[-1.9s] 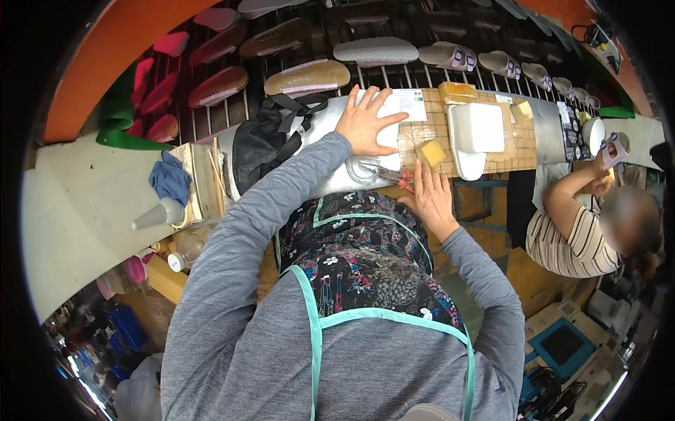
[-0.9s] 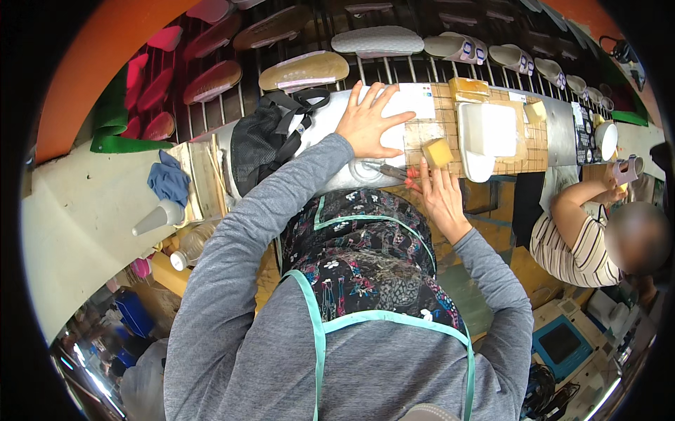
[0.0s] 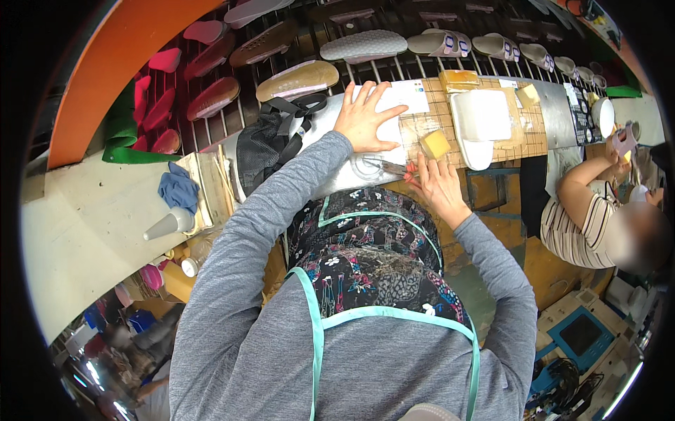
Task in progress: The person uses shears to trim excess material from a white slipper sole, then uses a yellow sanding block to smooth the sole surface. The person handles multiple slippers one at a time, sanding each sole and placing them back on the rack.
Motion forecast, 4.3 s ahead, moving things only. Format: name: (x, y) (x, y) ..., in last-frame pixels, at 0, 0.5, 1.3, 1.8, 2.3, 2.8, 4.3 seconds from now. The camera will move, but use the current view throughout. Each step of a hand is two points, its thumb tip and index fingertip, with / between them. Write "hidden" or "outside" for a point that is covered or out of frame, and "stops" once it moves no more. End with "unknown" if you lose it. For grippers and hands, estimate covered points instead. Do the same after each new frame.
red-handled shears: (409, 173) (385, 188) (399, 189) (406, 189) (401, 185) (395, 185) (397, 176)
left hand: (393, 144)/(406, 107) (389, 141)/(402, 104) (390, 129)/(373, 95) (395, 133)/(374, 101) (390, 131)/(373, 99) (386, 127)/(372, 94) (388, 131)/(379, 98)
right hand: (410, 186)/(421, 156) (385, 197)/(383, 194) (410, 187)/(413, 187) (408, 204)/(416, 185) (415, 178)/(400, 187) (395, 209)/(412, 185) (408, 197)/(394, 195)

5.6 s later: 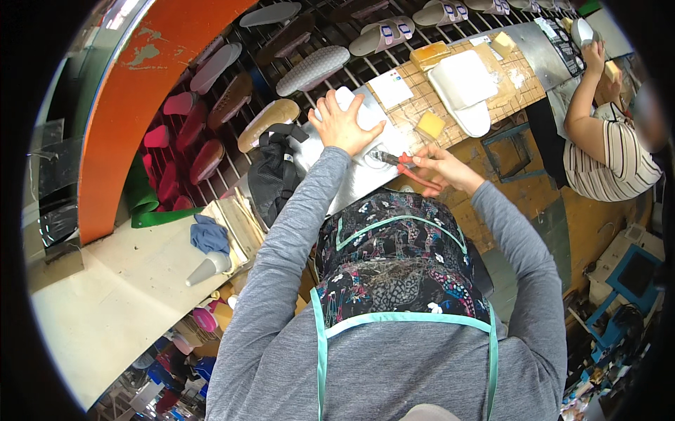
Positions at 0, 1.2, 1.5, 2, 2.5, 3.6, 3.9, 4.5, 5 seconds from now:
red-handled shears: (402, 162) (387, 165) (389, 169) (394, 159) (392, 160) (390, 173) (390, 170) (394, 162) (403, 162)
left hand: (381, 125)/(359, 97) (373, 119)/(353, 92) (374, 118)/(354, 91) (377, 118)/(357, 90) (380, 121)/(362, 91) (379, 127)/(367, 97) (378, 128)/(367, 96) (378, 129)/(366, 96) (387, 132)/(375, 98)
right hand: (418, 158)/(415, 160) (392, 182)/(399, 175) (404, 169)/(403, 168) (404, 157)/(404, 159) (401, 177)/(413, 158) (398, 185)/(387, 190) (400, 174)/(405, 164) (399, 164)/(404, 177) (422, 179)/(421, 152)

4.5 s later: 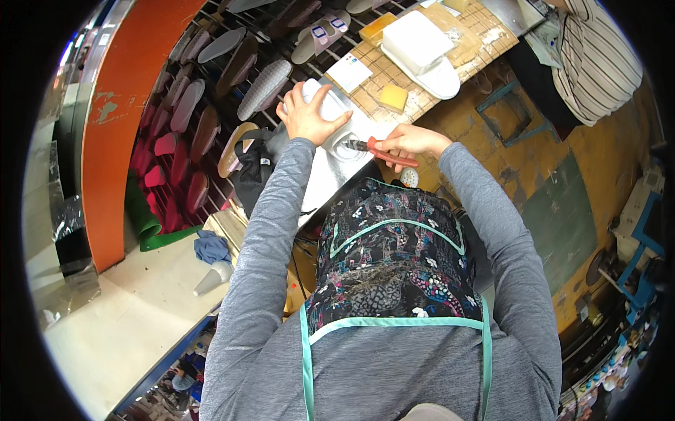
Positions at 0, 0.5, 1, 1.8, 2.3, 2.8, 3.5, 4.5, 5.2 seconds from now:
red-handled shears: (371, 146) (383, 144) (383, 169) (394, 136) (392, 170) (401, 153) (411, 149) (403, 159) (382, 164)
white plastic dispenser with round well: (332, 116) (334, 117) (336, 121) (343, 121) (342, 123) (345, 125) (348, 127) (347, 128) (339, 126)
left hand: (349, 117)/(329, 88) (357, 118)/(336, 88) (362, 119)/(342, 87) (366, 117)/(346, 85) (368, 119)/(347, 87) (371, 121)/(348, 90) (373, 120)/(351, 89) (369, 121)/(345, 91) (354, 122)/(333, 93)
right hand: (375, 147)/(386, 160) (407, 158)/(397, 130) (392, 171)/(387, 179) (418, 138)/(407, 140) (406, 192)/(394, 188) (415, 158)/(411, 137) (429, 163)/(431, 158) (412, 175)/(408, 144) (391, 175)/(395, 153)

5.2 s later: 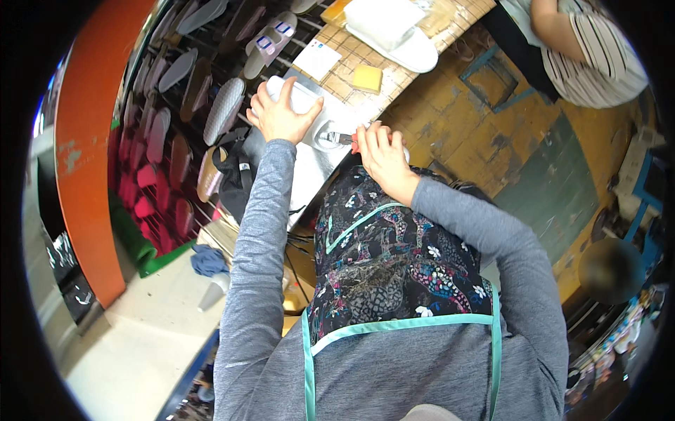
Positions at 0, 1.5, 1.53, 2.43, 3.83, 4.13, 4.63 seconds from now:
red-handled shears: (355, 141) (356, 154) (357, 154) (368, 157) (355, 143) (376, 147) (501, 224)
white plastic dispenser with round well: (306, 111) (349, 97) (350, 97) (361, 86) (363, 96) (360, 96) (356, 97)
left hand: (321, 104)/(294, 79) (318, 106)/(295, 79) (319, 106)/(296, 78) (337, 101)/(314, 71) (315, 93)/(307, 68) (323, 90)/(315, 66) (326, 89)/(314, 63)
right hand: (367, 151)/(367, 128) (362, 164)/(356, 175) (363, 161)/(362, 164) (379, 158)/(376, 157) (371, 174)/(370, 140) (391, 179)/(393, 151) (510, 252)/(510, 221)

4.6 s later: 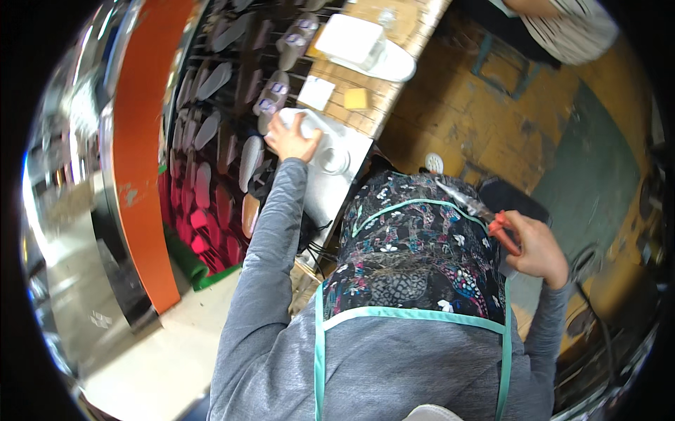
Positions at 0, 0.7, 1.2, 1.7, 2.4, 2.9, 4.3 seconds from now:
red-handled shears: (495, 222) (358, 178) (320, 192) (349, 140) (354, 153) (361, 155) (354, 141)
white plastic dispenser with round well: (316, 139) (311, 160) stops
thin metal scraper blade: hidden hidden hidden hidden hidden (277, 260) (431, 143)
left hand: (318, 132)/(302, 112) (289, 275)/(289, 272) (303, 253)/(302, 254) (311, 255)/(306, 253) (300, 261)/(296, 256) (283, 264)/(282, 265) (372, 153)/(344, 138)
right hand: (510, 253)/(504, 217) (379, 226)/(364, 175) (321, 216)/(330, 191) (359, 177)/(345, 146) (336, 160)/(364, 161) (363, 161)/(364, 169) (441, 145)/(439, 133)

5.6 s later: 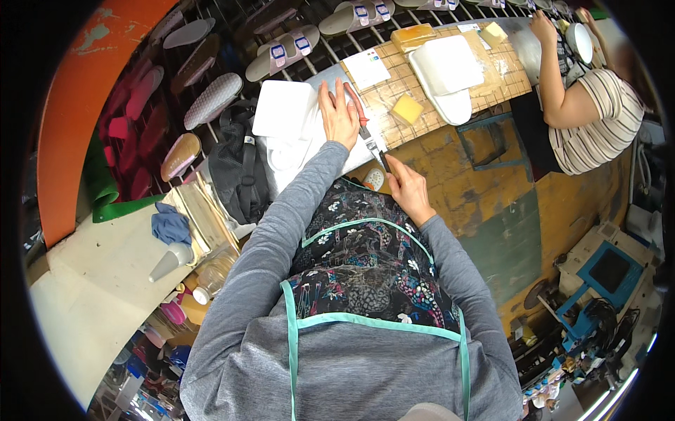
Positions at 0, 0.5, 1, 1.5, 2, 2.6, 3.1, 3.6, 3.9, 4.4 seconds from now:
thin metal scraper blade: (384, 162) (388, 166) (381, 153) (388, 162) (389, 166) (391, 168) (388, 165) (391, 158) (381, 141) (383, 151)
left hand: (348, 105)/(338, 79) (346, 113)/(346, 81) (350, 114)/(350, 82) stops
right hand: (390, 173)/(387, 154) (395, 179)/(392, 160) (391, 168)/(386, 150) (396, 174)/(390, 155) (397, 176)/(390, 158) (399, 183)/(393, 163) (395, 182)/(389, 162) (398, 177)/(395, 157) (387, 158)/(383, 138) (385, 162)/(382, 139)

